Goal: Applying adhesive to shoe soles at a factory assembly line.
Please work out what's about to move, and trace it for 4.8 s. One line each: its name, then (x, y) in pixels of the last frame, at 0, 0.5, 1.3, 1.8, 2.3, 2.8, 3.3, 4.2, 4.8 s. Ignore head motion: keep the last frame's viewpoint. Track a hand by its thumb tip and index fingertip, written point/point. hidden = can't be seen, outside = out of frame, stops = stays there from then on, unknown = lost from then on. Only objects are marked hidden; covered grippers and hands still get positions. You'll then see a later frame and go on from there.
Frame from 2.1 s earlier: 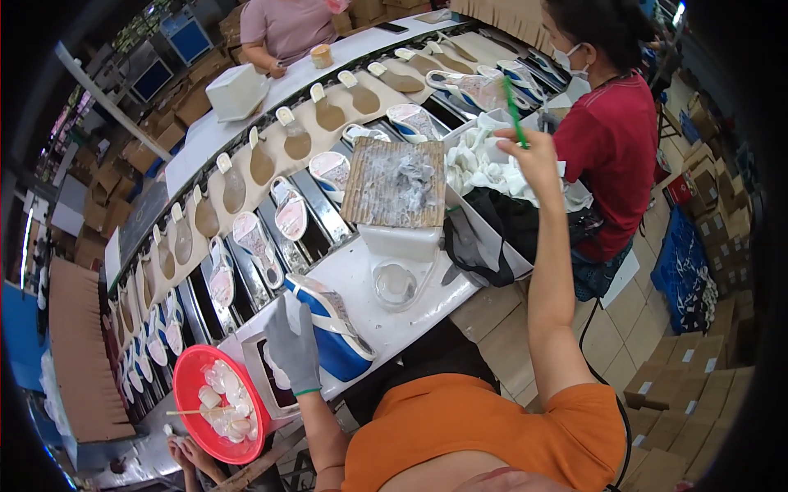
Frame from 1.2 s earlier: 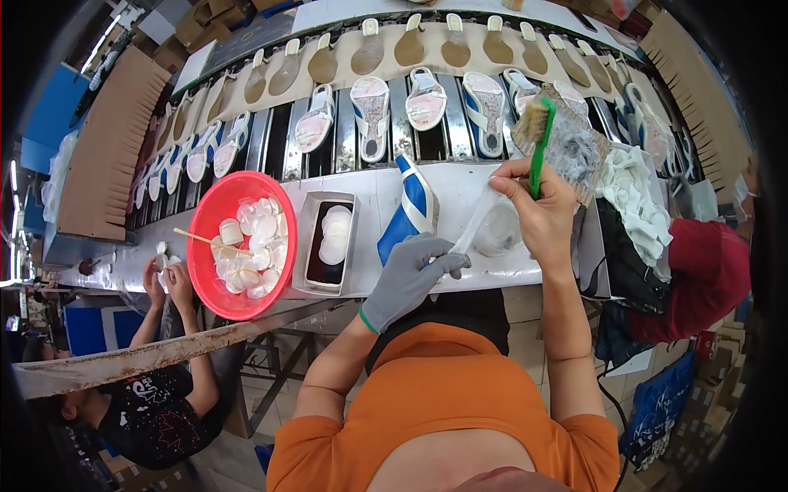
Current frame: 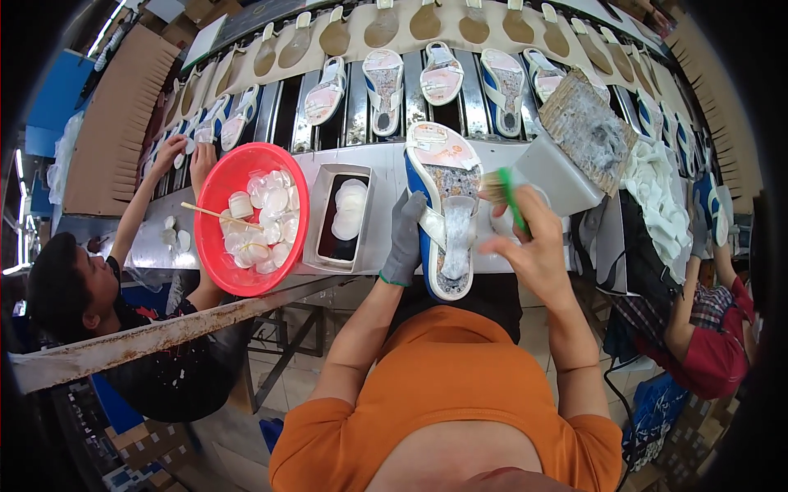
green-handled glue brush: (511, 200) (466, 264) (493, 177) (555, 175) (530, 226) (529, 232) (548, 231) (263, 123) (272, 122)
blue and white sandal on a last: (443, 212) (434, 210) (449, 211) (309, 96) (254, 92) (248, 96) (285, 109) (252, 114) (252, 114)
left hand: (417, 195)/(437, 181) (407, 189)/(429, 173) (423, 196)/(437, 180) (313, 86)/(295, 89) (260, 69)/(250, 90) (258, 80)/(240, 107) (290, 118)/(289, 119) (409, 151)/(410, 137) (404, 147)/(396, 135)
right hand: (482, 234)/(498, 199) (498, 270)/(493, 254) (515, 197)/(519, 190) (559, 207)/(560, 195) (545, 241)/(552, 238) (545, 249)/(549, 246) (541, 234)/(539, 234) (289, 117)/(286, 113) (296, 115)/(293, 113)

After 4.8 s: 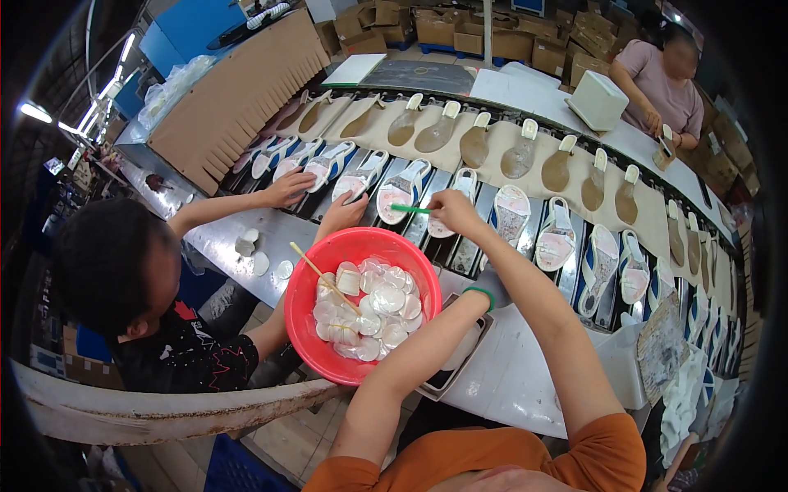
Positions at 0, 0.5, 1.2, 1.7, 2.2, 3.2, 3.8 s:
green-handled glue brush: (415, 210) (467, 213) (552, 264) (588, 393) (569, 373) (584, 410) (554, 413)
blue and white sandal on a last: (507, 219) (507, 219) (507, 219) (501, 220) (524, 262) (517, 405) hidden
left hand: (507, 290)/(505, 274) (529, 295)/(524, 278) (519, 277)/(510, 256) (513, 236)/(482, 197) (523, 287)/(501, 230) (528, 410)/(534, 375) unknown
right hand: (440, 218)/(438, 213) (481, 223)/(480, 219) (561, 290)/(565, 282) (586, 420)/(589, 409) (576, 365)/(540, 375) (586, 426)/(592, 419) (562, 426)/(562, 420)

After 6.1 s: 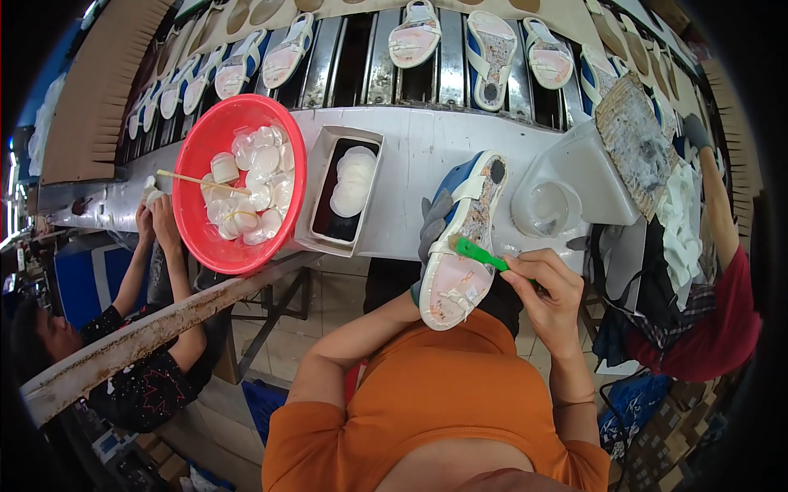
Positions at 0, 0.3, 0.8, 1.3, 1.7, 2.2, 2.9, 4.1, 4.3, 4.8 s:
green-handled glue brush: (485, 257) (485, 254) (505, 240) (442, 311) (464, 268) (468, 263) (552, 228) (585, 201) (584, 217) (566, 248)
blue and white sandal on a last: hidden (464, 239) (461, 235) (460, 224) (455, 200) (446, 177) (438, 201) (523, 233) (523, 234) (519, 218)
right hand: (508, 276)/(510, 262) (509, 280)/(513, 264) (522, 265)/(525, 256) (490, 309)/(493, 295) (498, 287)/(505, 274) (508, 271)/(511, 259) (566, 247)/(570, 247) (596, 216)/(602, 208) (599, 231)/(607, 223) (593, 261)/(605, 253)

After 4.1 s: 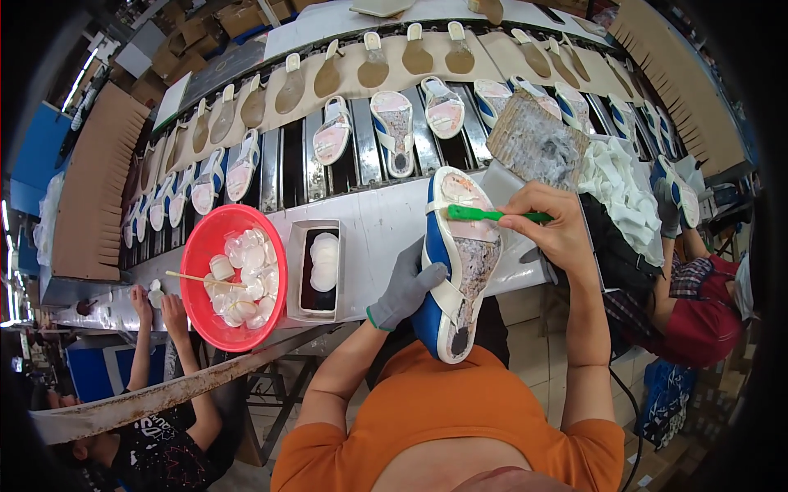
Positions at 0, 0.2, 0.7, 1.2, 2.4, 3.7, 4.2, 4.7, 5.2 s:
green-handled glue brush: (492, 216) (495, 228) (489, 258) (479, 290) (469, 287) (424, 251) (419, 205) (400, 206) (440, 197)
blue and white sandal on a last: (459, 262) (460, 263) (453, 252) (440, 233) (437, 222) (405, 222) (360, 233) (384, 229) (415, 251)
left hand: (443, 269)/(448, 238) (440, 261)/(450, 236) (430, 239)/(443, 224) (414, 219)/(431, 206) (410, 194)/(429, 194) (362, 222)/(379, 192) (316, 237)/(342, 197) (335, 229)/(366, 202) (384, 254)/(404, 221)
right hand: (505, 224)/(510, 215) (512, 234)/(517, 225) (518, 259)/(524, 248) (512, 280)/(516, 270) (496, 283)/(501, 269) (439, 261)/(446, 249) (445, 202)/(455, 195) (433, 225)/(450, 221) (465, 207)/(475, 199)

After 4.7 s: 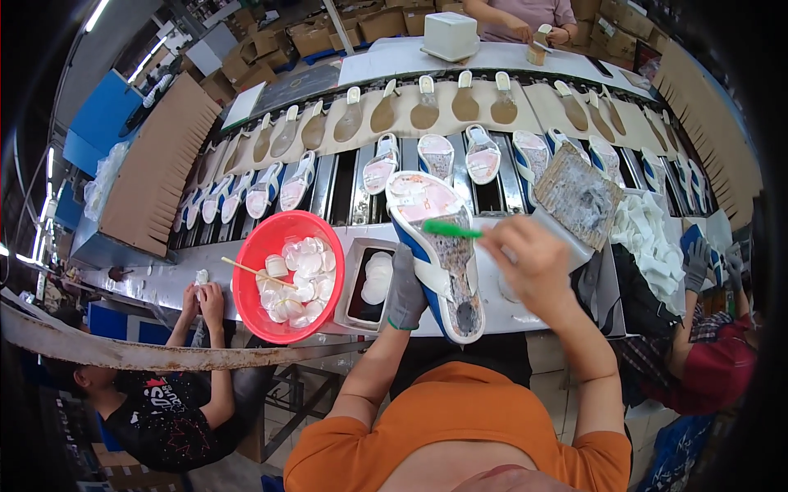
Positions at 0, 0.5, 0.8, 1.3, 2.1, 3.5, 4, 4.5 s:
green-handled glue brush: (458, 231) (490, 229) (498, 212) (547, 261) (660, 184) (571, 211) (503, 252) (529, 269)
blue and white sandal on a last: (437, 255) (461, 277) (456, 275) (427, 264) (447, 279) (458, 269) (468, 277) (468, 281)
thin white fabric strip: hidden hidden hidden hidden hidden (531, 237) (485, 310) (480, 300)
left hand: (396, 246)/(424, 230) (436, 274)/(454, 251) (425, 266)/(442, 245) (397, 242)/(423, 230) (446, 259)/(434, 252) (467, 267)/(455, 253) (454, 261)/(461, 246) (451, 269)/(458, 249)
right hand: (482, 251)/(496, 248) (509, 240)/(518, 234) (515, 224)/(525, 220) (566, 274)/(570, 261) (650, 209)/(652, 207) (537, 248)/(539, 246) (490, 285)/(495, 282) (493, 289)/(502, 258)

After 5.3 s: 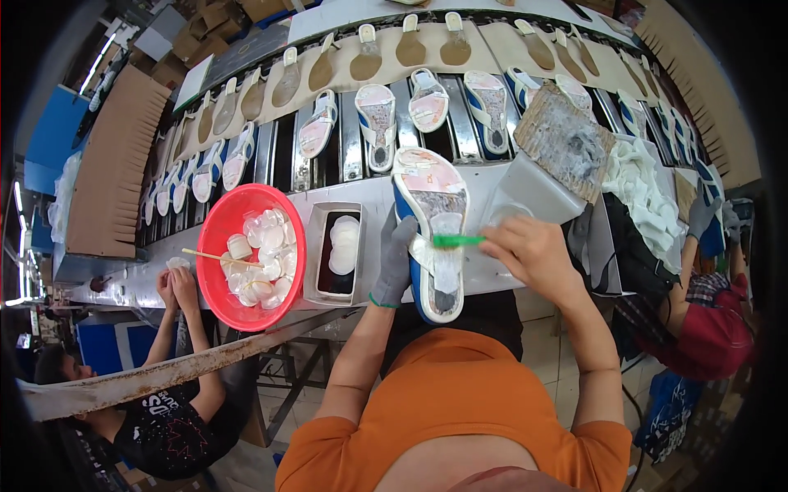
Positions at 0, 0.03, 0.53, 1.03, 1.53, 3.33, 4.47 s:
green-handled glue brush: (461, 241) (462, 230) (529, 213) (517, 239) (477, 210) (526, 247) (350, 132)
blue and white sandal on a last: (432, 234) (436, 234) (427, 246) (411, 246) (441, 257) (304, 120) (296, 136)
thin white fabric strip: (447, 253) (449, 258) (428, 272) (415, 266) (436, 291) hidden hidden
left hand: (406, 219)/(420, 199) (411, 221)/(423, 198) (403, 231)/(422, 210) (391, 232)/(413, 214) (417, 250)/(431, 218) (283, 116)/(291, 109) (323, 165)/(322, 162)
right hand: (492, 261)/(492, 247) (489, 246)/(491, 233) (535, 234)/(542, 221) (534, 250)/(543, 253) (498, 222)/(506, 217) (537, 261)/(539, 255) (371, 154)/(371, 145)

